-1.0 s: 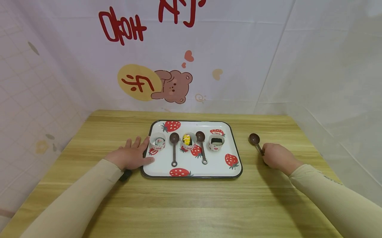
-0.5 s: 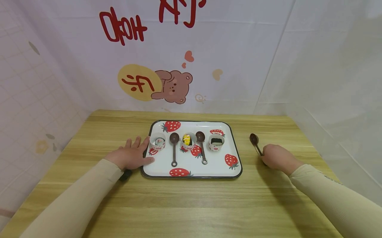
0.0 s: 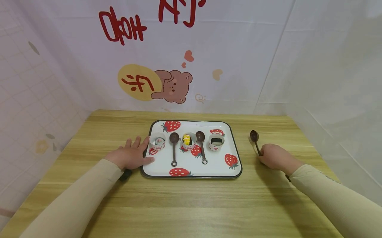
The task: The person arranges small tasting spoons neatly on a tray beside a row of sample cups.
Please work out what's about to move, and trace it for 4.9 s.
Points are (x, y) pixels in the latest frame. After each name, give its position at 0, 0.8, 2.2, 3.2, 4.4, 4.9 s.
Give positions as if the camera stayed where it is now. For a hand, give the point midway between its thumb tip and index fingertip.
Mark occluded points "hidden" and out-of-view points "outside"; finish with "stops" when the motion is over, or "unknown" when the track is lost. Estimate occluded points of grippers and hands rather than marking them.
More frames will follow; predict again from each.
brown plastic tasting spoon: (256, 143) (244, 140) (236, 144) (234, 144) (227, 147) (227, 147)
right hand: (264, 160) (250, 157) (242, 158) (239, 158) (231, 162) (232, 163)

